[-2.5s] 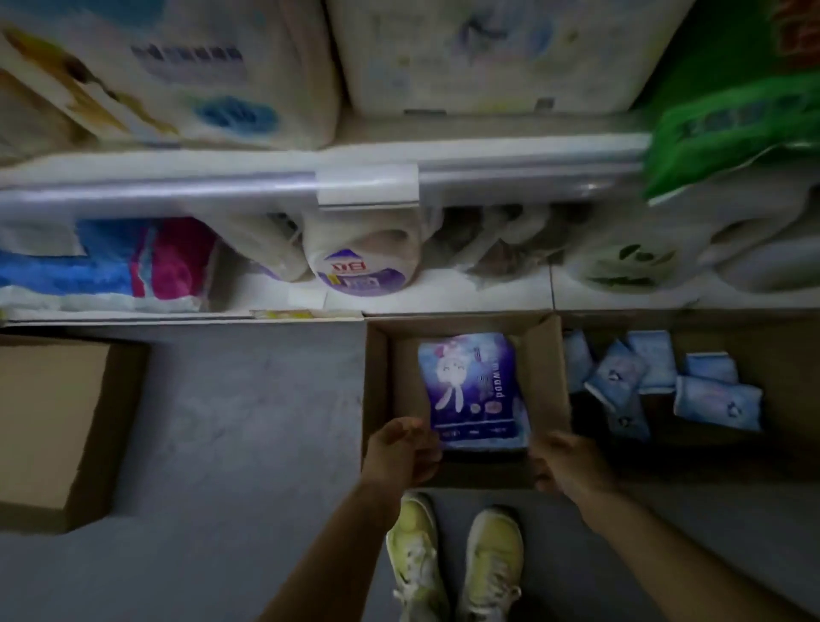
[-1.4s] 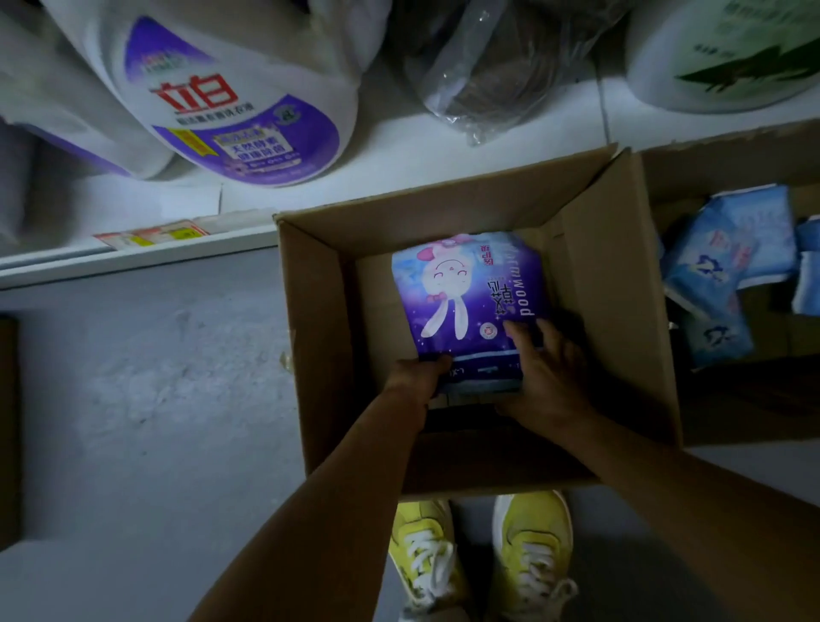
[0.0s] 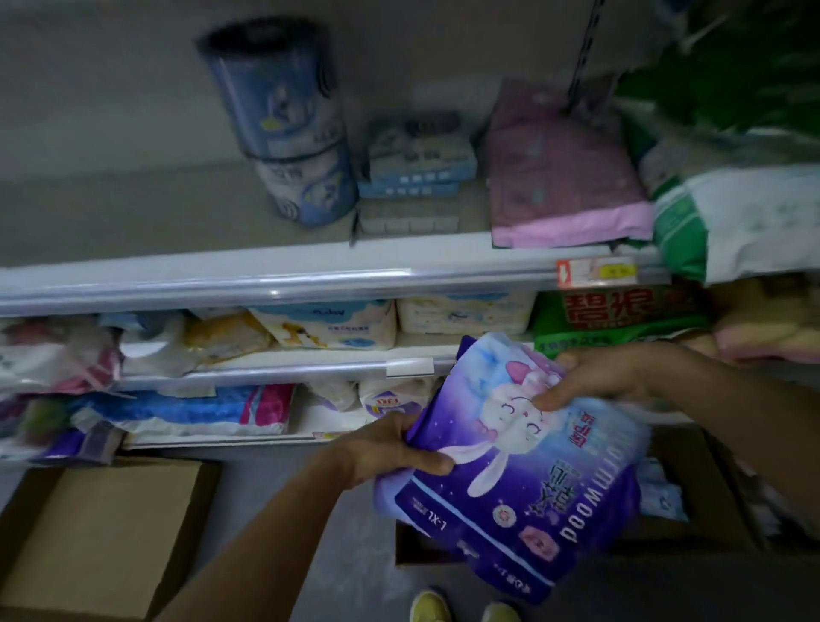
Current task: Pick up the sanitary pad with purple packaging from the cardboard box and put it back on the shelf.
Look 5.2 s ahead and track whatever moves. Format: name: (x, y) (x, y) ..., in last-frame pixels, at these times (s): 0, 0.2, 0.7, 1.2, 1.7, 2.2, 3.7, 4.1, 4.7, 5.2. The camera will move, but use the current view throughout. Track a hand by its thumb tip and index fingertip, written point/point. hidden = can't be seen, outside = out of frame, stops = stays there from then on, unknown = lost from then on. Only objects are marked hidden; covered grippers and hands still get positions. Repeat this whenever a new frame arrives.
purple rabbit sanitary pad pack: (523, 464) (534, 451) (589, 129) outside outside (147, 23) outside outside outside outside
purple rabbit sanitary pad pack: (407, 494) (389, 481) (289, 293) (110, 42) outside outside outside outside outside hidden
left hand: (450, 474)/(456, 448) (456, 405)/(458, 424) (160, 212)/(298, 259) outside outside outside outside outside outside unknown
right hand: (540, 424)/(531, 419) (563, 389)/(542, 375) outside/(657, 28) outside unknown

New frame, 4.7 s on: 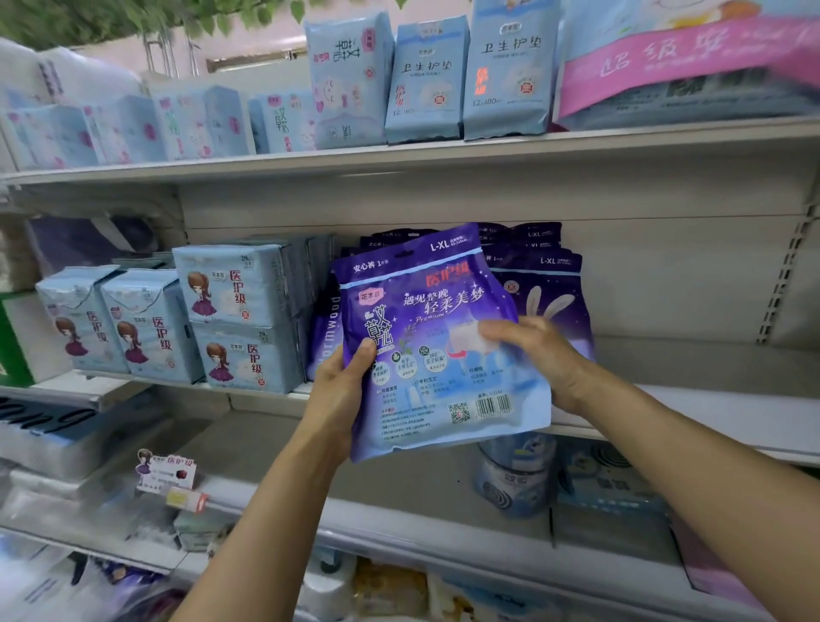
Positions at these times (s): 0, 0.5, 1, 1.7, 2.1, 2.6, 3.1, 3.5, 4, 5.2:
purple rabbit sanitary pad pack: (442, 344) (430, 301) (384, 297) (371, 320) (370, 314) (368, 326) (368, 327) (364, 318) (370, 318) hidden
left hand: (375, 343)/(389, 342) (447, 398)/(443, 309) (347, 327)/(356, 311) (330, 385)/(324, 372) (345, 353)/(338, 340) (351, 368)/(346, 352) (355, 379)/(349, 362) (356, 370)/(353, 357) (348, 385)/(342, 370) outside
right hand: (470, 326)/(471, 340) (467, 296)/(466, 298) (439, 316)/(431, 316) (392, 361)/(397, 340) (384, 342)/(408, 325) (389, 371)/(440, 303) (386, 381)/(436, 309) (391, 369)/(433, 306) (393, 381)/(429, 318) outside

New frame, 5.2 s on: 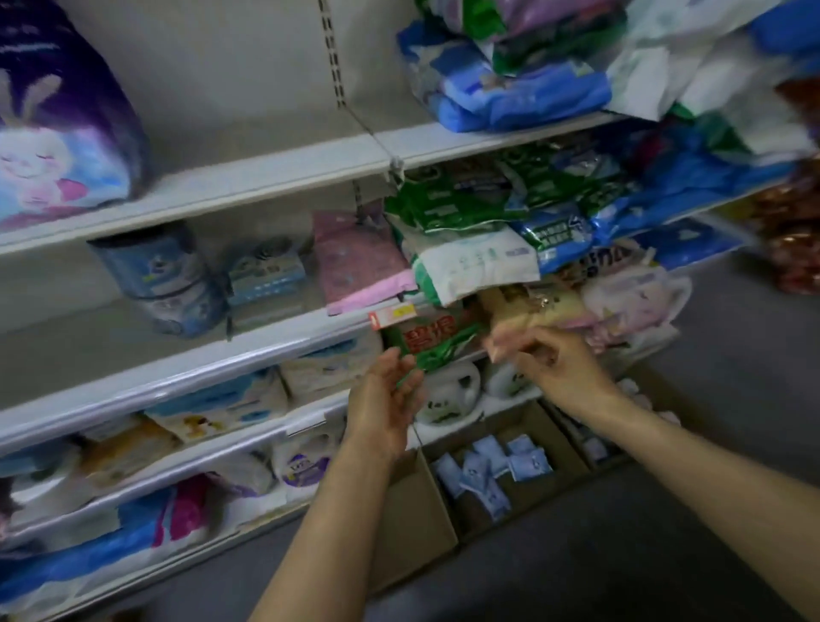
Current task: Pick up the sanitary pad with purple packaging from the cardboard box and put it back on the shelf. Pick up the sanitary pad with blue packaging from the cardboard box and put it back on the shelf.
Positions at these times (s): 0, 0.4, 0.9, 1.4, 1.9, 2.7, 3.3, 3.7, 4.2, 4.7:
small blue sanitary pad pack: (528, 464) (528, 464) (528, 464) (528, 464) (528, 468) (560, 441) (610, 359) (602, 300) (493, 232) (327, 127)
small blue sanitary pad pack: (475, 471) (475, 471) (475, 471) (475, 471) (480, 474) (516, 448) (559, 377) (542, 342) (428, 297) (242, 190)
left hand: (395, 360)/(402, 350) (478, 390)/(486, 385) (509, 424)/(514, 428) (489, 474)/(483, 476) (489, 476)/(463, 464) (521, 447)/(517, 446) (561, 375)/(553, 378) (548, 336)/(526, 340) (430, 299)/(412, 299) (235, 176)/(219, 189)
right hand: (515, 358)/(510, 355) (587, 413)/(580, 406) (573, 440)/(571, 438) (542, 469)/(552, 459) (525, 472)/(549, 458) (559, 439)/(567, 439) (616, 365)/(611, 356) (613, 307)/(603, 295) (512, 244)/(500, 219) (346, 146)/(351, 99)

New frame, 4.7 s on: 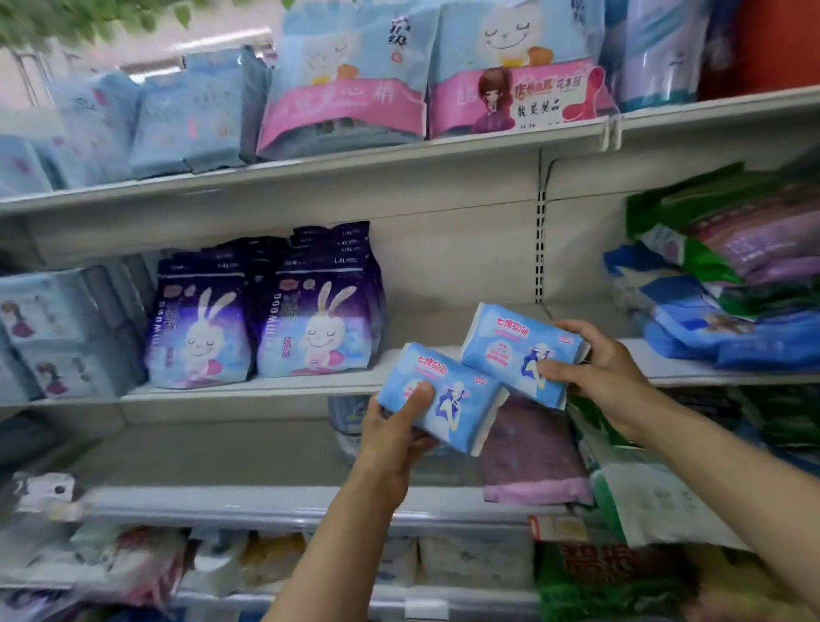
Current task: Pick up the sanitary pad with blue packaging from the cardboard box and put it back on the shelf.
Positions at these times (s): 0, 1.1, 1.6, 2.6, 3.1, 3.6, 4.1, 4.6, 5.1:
small blue sanitary pad pack: (523, 354) (488, 301) (445, 287) (437, 275) stops
small blue sanitary pad pack: (441, 396) (453, 326) (438, 316) (436, 312) (438, 297) stops
left hand: (439, 388)/(421, 382) (444, 326)/(430, 328) (432, 321)/(422, 322) (431, 316)/(420, 316) (437, 302)/(425, 287) (437, 290)/(429, 287) (440, 302)/(434, 299) (529, 372)/(531, 363) (611, 562)/(621, 559)
right hand: (537, 370)/(549, 333) (504, 313)/(500, 293) (458, 297)/(457, 282) (447, 308)/(450, 298) (450, 303)/(462, 288) (449, 304)/(470, 284) (483, 303)/(489, 292) (582, 363)/(576, 358) (728, 583)/(719, 574)

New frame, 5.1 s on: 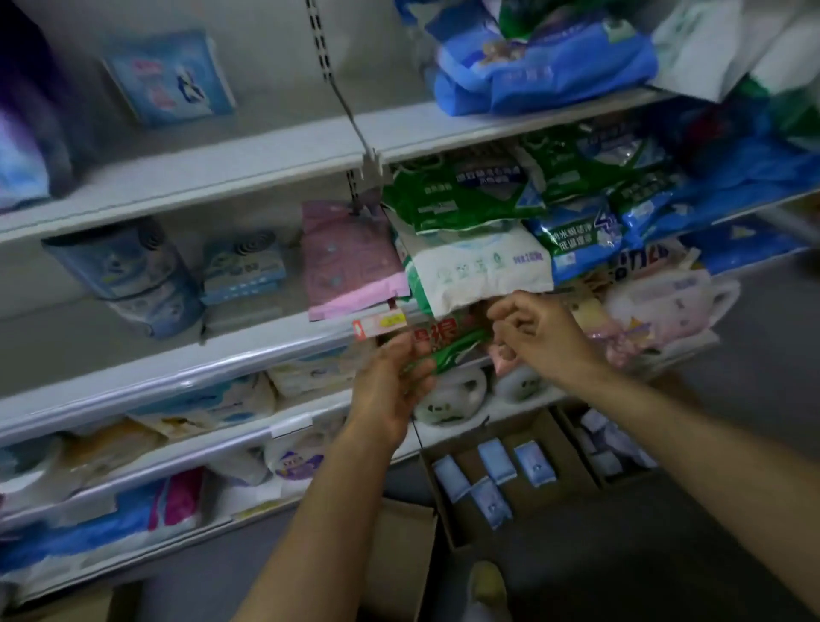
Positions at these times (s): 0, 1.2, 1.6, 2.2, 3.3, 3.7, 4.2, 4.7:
small blue sanitary pad pack: (534, 463) (534, 463) (536, 462) (532, 469) (557, 443) (569, 408) (503, 336) (342, 260)
small blue sanitary pad pack: (491, 501) (491, 501) (495, 502) (495, 507) (514, 452) (515, 421) (431, 371) (254, 334)
left hand: (408, 341)/(416, 336) (505, 485)/(508, 484) (499, 503)/(487, 512) (504, 502)/(490, 511) (528, 454)/(519, 452) (531, 421)/(523, 421) (445, 370)/(437, 365) (251, 328)/(255, 327)
right hand: (498, 325)/(492, 320) (554, 481)/(556, 479) (534, 484)/(552, 469) (526, 488)/(551, 463) (557, 439)/(553, 438) (570, 418)/(564, 405) (517, 363)/(513, 322) (362, 283)/(363, 244)

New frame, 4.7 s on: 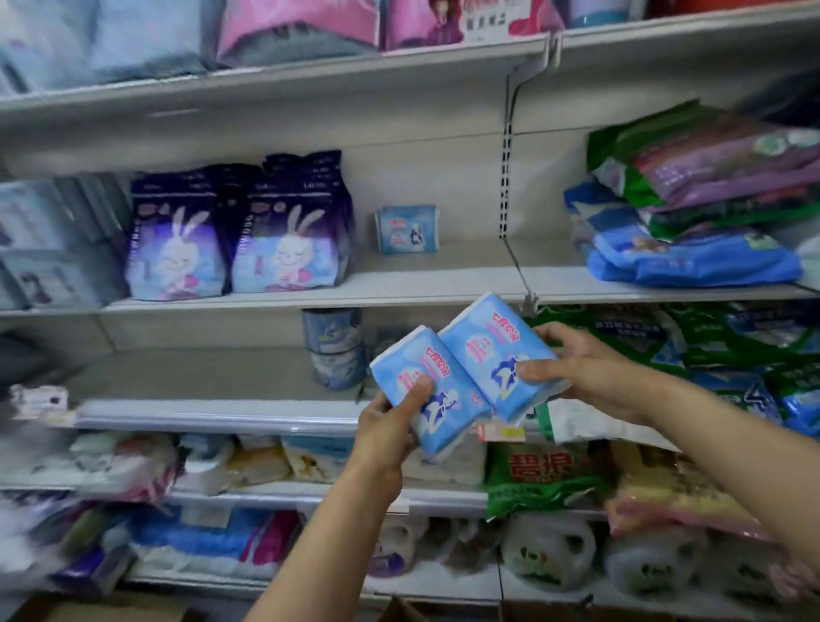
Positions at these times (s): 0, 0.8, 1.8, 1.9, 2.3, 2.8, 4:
small blue sanitary pad pack: (502, 355) (421, 257) (398, 223) (398, 224) (400, 203) stops
small blue sanitary pad pack: (429, 390) (369, 285) (384, 246) (383, 248) (379, 247) (400, 243) (398, 228)
left hand: (434, 384)/(431, 385) (368, 278)/(370, 288) (385, 244)/(379, 250) (384, 246)/(377, 252) (382, 246)/(376, 248) (393, 251)/(388, 250) (401, 252)/(405, 248)
right hand: (516, 373)/(518, 348) (437, 268)/(431, 241) (415, 236)/(412, 212) (416, 234)/(411, 212) (394, 230)/(389, 229) (412, 245)/(406, 220) (453, 233)/(448, 226)

